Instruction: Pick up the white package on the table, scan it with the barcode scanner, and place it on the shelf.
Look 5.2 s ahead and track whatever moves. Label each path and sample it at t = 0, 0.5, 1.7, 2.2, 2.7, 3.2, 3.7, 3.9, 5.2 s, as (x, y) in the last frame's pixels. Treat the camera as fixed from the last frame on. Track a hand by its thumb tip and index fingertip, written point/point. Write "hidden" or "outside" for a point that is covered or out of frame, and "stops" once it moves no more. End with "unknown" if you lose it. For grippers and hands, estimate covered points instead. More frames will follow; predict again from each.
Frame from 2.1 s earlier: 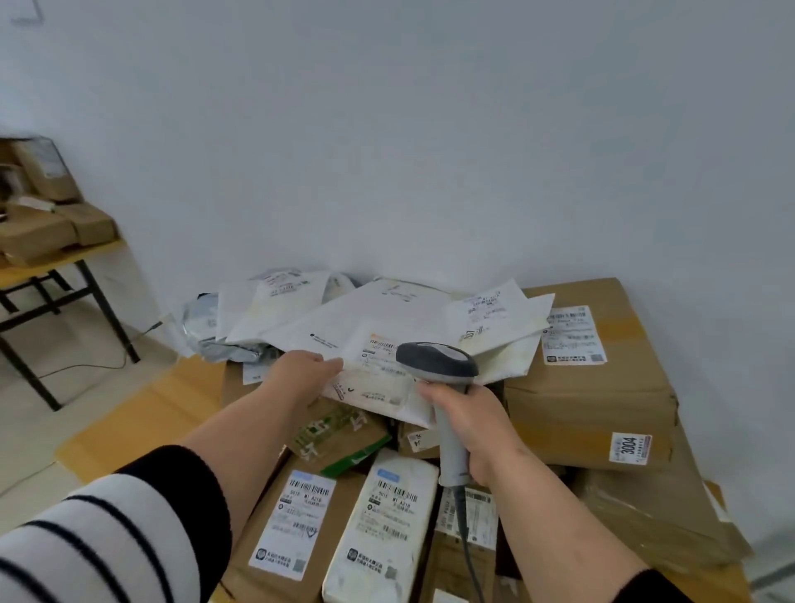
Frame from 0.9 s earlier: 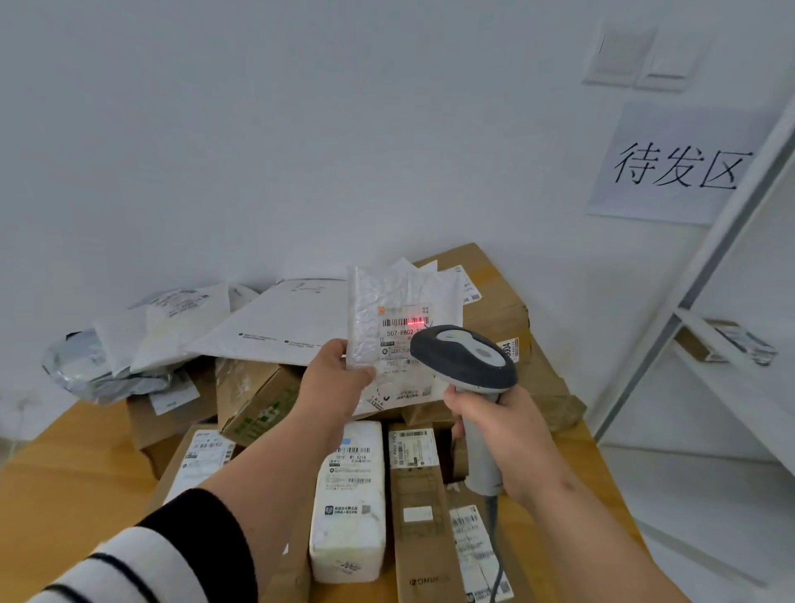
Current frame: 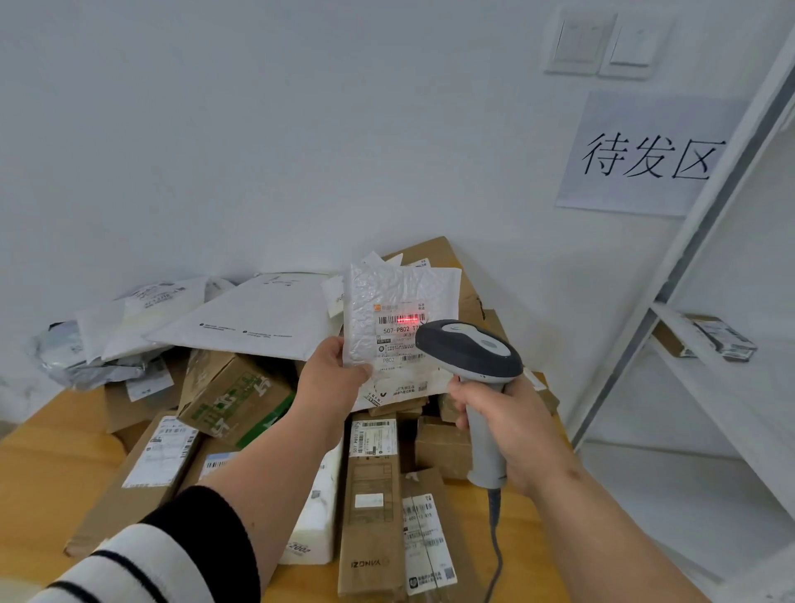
grey handheld barcode scanner: (472, 368) (531, 397) outside outside outside outside outside outside outside
small white bubble mailer with orange logo: (397, 333) (447, 357) outside outside outside outside outside outside hidden
left hand: (368, 366)/(363, 345) (418, 393)/(413, 372) outside outside outside outside outside outside outside
right hand: (447, 385)/(452, 381) (506, 413)/(511, 410) outside outside outside outside outside outside outside

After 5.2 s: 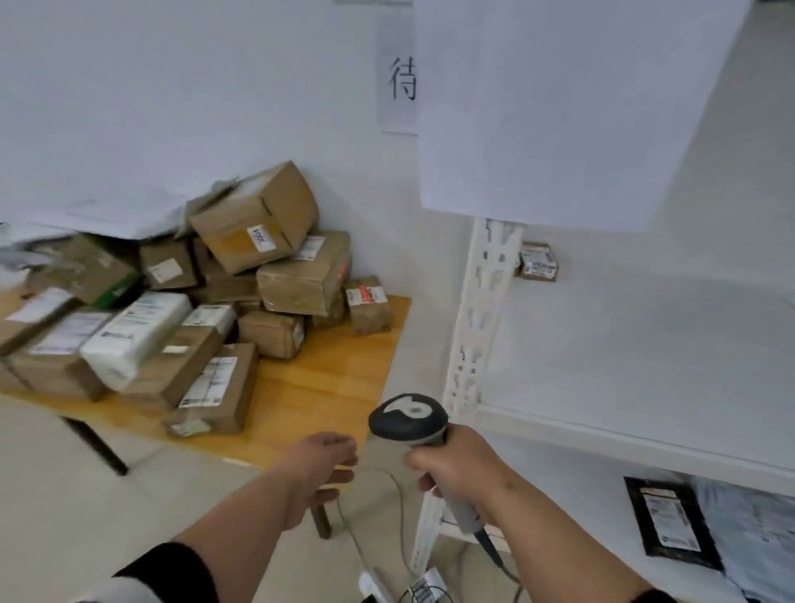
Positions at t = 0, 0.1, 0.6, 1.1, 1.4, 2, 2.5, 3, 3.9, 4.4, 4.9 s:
grey handheld barcode scanner: (412, 428) (350, 393) (188, 275) (135, 221) (143, 209) (140, 205) (187, 151) (194, 165) (140, 160) (106, 155) (112, 160)
small white mailer with blue logo and 007 label: hidden hidden (209, 192) (209, 192) (209, 192) (209, 192) (205, 196) (211, 199) (195, 195) (186, 195) (187, 197)
left hand: (355, 441)/(356, 443) (289, 414)/(290, 417) (116, 316)/(121, 321) (44, 236)/(54, 247) (32, 199)/(26, 215) (86, 185)/(91, 187) (160, 179)/(169, 193) (175, 188)/(179, 195) (136, 182)/(140, 176) (125, 180)/(128, 173) (128, 183)/(128, 175)
right hand: (413, 459)/(409, 453) (345, 418)/(345, 413) (170, 288)/(181, 295) (117, 228)/(127, 238) (120, 213)/(138, 222) (127, 213)/(138, 217) (174, 159)/(189, 162) (185, 173)/(193, 176) (128, 170)/(133, 167) (97, 171)/(90, 163) (105, 177)/(94, 164)

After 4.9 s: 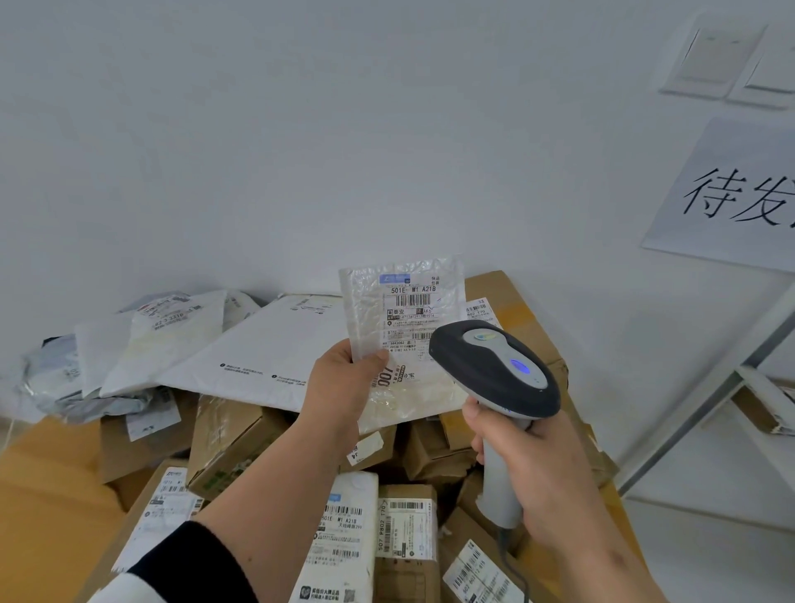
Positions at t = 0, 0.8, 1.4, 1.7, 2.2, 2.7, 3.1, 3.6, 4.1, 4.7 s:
grey handheld barcode scanner: (497, 384) (606, 464) outside hidden outside outside outside outside outside outside
small white mailer with blue logo and 007 label: (405, 338) (480, 385) outside outside outside outside outside outside stops
left hand: (385, 353)/(387, 341) (479, 408)/(479, 390) outside outside outside outside outside outside outside outside
right hand: (460, 404)/(469, 395) (573, 487)/(583, 468) outside unknown

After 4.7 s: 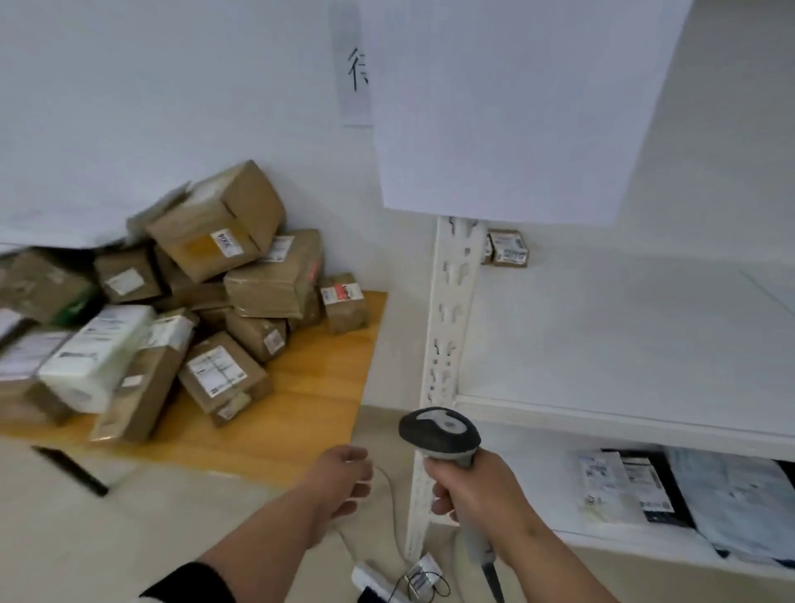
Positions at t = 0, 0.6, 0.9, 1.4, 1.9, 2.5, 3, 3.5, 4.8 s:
grey handheld barcode scanner: (442, 440) (176, 294) (95, 251) (60, 193) (101, 201) (68, 169) (87, 206) (27, 206) outside
large white padded envelope: (56, 226) (56, 226) (56, 226) (56, 226) (54, 216) outside (5, 183) (31, 198) (32, 206)
left hand: (369, 461)/(368, 457) (97, 352)/(103, 350) (27, 291)/(37, 294) outside (22, 212)/(13, 228) outside outside/(21, 187) outside/(37, 218) outside/(27, 227)
right hand: (428, 466)/(430, 480) (152, 308)/(163, 324) (73, 262)/(86, 276) (46, 198)/(56, 203) (87, 207)/(96, 213) (52, 183)/(63, 169) (75, 228)/(81, 199) (6, 227)/(11, 229) outside

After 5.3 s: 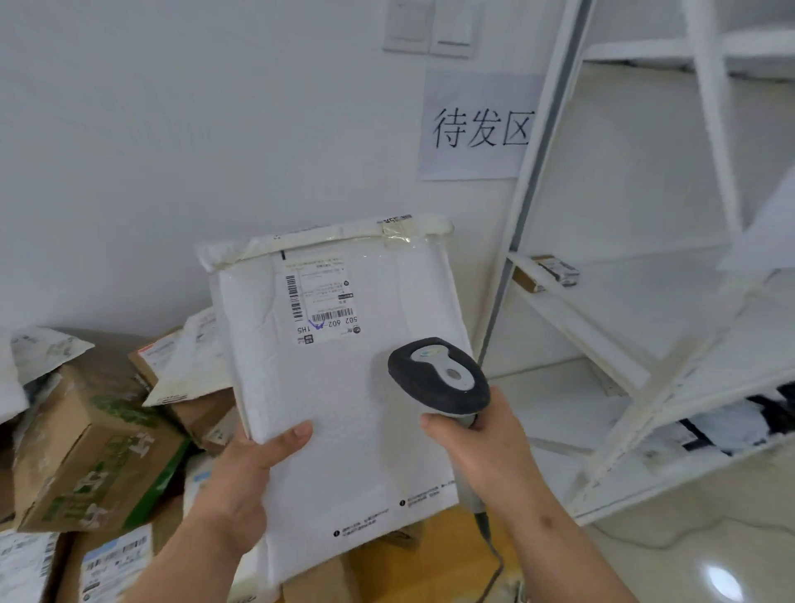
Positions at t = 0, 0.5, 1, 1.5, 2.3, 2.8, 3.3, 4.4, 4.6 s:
grey handheld barcode scanner: (441, 389) (675, 506) outside outside (678, 437) (634, 426) (646, 412) (756, 458) (778, 476)
large white padded envelope: (344, 395) (538, 499) outside outside (623, 444) (582, 421) (593, 408) (564, 389) (564, 389)
left hand: (322, 428)/(306, 397) (487, 560)/(485, 498) outside/(790, 534) outside/(782, 580) (610, 443)/(585, 433) (579, 456)/(562, 436) (591, 442)/(569, 415) (715, 482)/(665, 463) (731, 506)/(677, 494)
right hand: (427, 427)/(448, 426) (643, 526)/(643, 522) outside outside (675, 447)/(672, 446) (627, 435)/(633, 438) (637, 412)/(636, 419) (775, 482)/(770, 484) outside/(790, 510)

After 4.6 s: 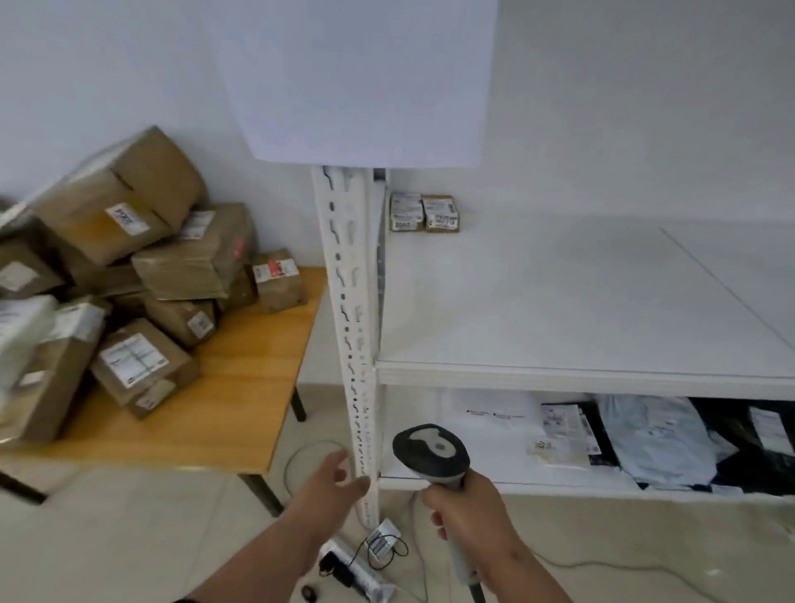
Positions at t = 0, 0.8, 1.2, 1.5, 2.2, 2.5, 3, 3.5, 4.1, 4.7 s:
grey handheld barcode scanner: (432, 461) (26, 316) outside outside outside outside outside outside outside (61, 299)
white mailer with yellow logo: hidden (12, 211) (12, 211) (12, 211) outside outside (39, 230) (53, 234) (67, 242) (141, 307)
left hand: (368, 475)/(345, 449) outside outside outside outside outside outside outside outside (48, 281)/(61, 275)
right hand: (427, 505)/(426, 502) outside/(14, 343) outside outside outside outside outside outside outside (46, 322)/(40, 302)

